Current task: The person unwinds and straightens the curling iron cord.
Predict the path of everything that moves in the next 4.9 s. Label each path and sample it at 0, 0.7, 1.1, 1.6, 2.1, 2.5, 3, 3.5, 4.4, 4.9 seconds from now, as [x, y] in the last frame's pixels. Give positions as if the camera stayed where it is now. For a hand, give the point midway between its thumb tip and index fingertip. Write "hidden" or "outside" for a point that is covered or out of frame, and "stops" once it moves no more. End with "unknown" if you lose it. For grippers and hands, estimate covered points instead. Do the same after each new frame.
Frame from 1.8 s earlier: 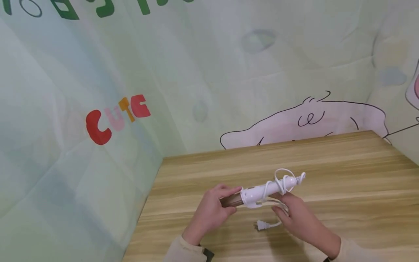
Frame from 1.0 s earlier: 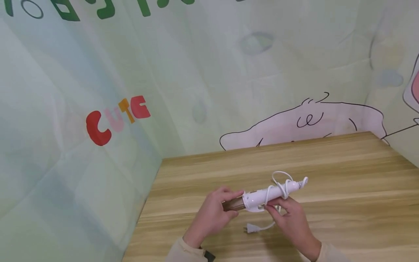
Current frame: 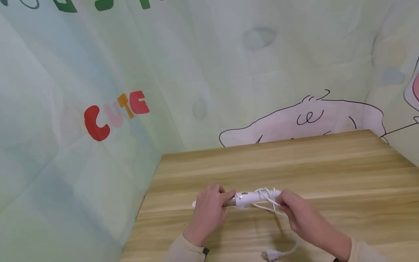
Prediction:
white curling iron with cord: [247, 199] [259, 239] [259, 227] [255, 201] [246, 186] [243, 200] [250, 236] [256, 234] [256, 202] [246, 197]
left hand: [223, 197] [233, 226] [233, 220] [230, 202] [222, 190] [216, 200] [223, 223] [229, 225] [230, 202] [221, 199]
right hand: [268, 204] [268, 197] [265, 206] [255, 202] [258, 201] [268, 199] [271, 198] [265, 214] [261, 214] [270, 209]

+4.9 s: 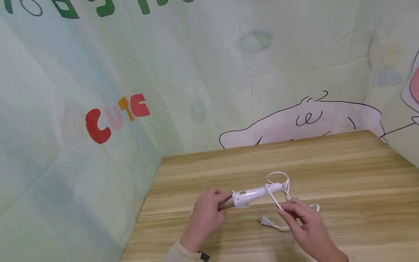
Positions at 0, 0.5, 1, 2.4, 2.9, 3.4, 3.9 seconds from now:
white curling iron with cord: [245, 197] [247, 224] [249, 222] [236, 198] [241, 223] [242, 212] [227, 190]
left hand: [220, 200] [222, 217] [227, 222] [213, 200] [216, 216] [222, 213] [214, 198]
right hand: [268, 209] [277, 194] [274, 208] [272, 203] [281, 187] [280, 196] [285, 203]

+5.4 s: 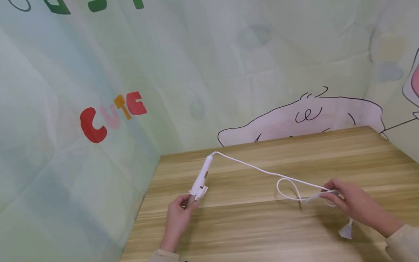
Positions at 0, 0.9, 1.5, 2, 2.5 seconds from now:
white curling iron with cord: [198, 186] [200, 192] [205, 199] [211, 205] [212, 206]
left hand: [189, 198] [189, 205] [193, 210] [202, 218] [202, 209]
right hand: [313, 192] [331, 177] [331, 191] [332, 203] [329, 190]

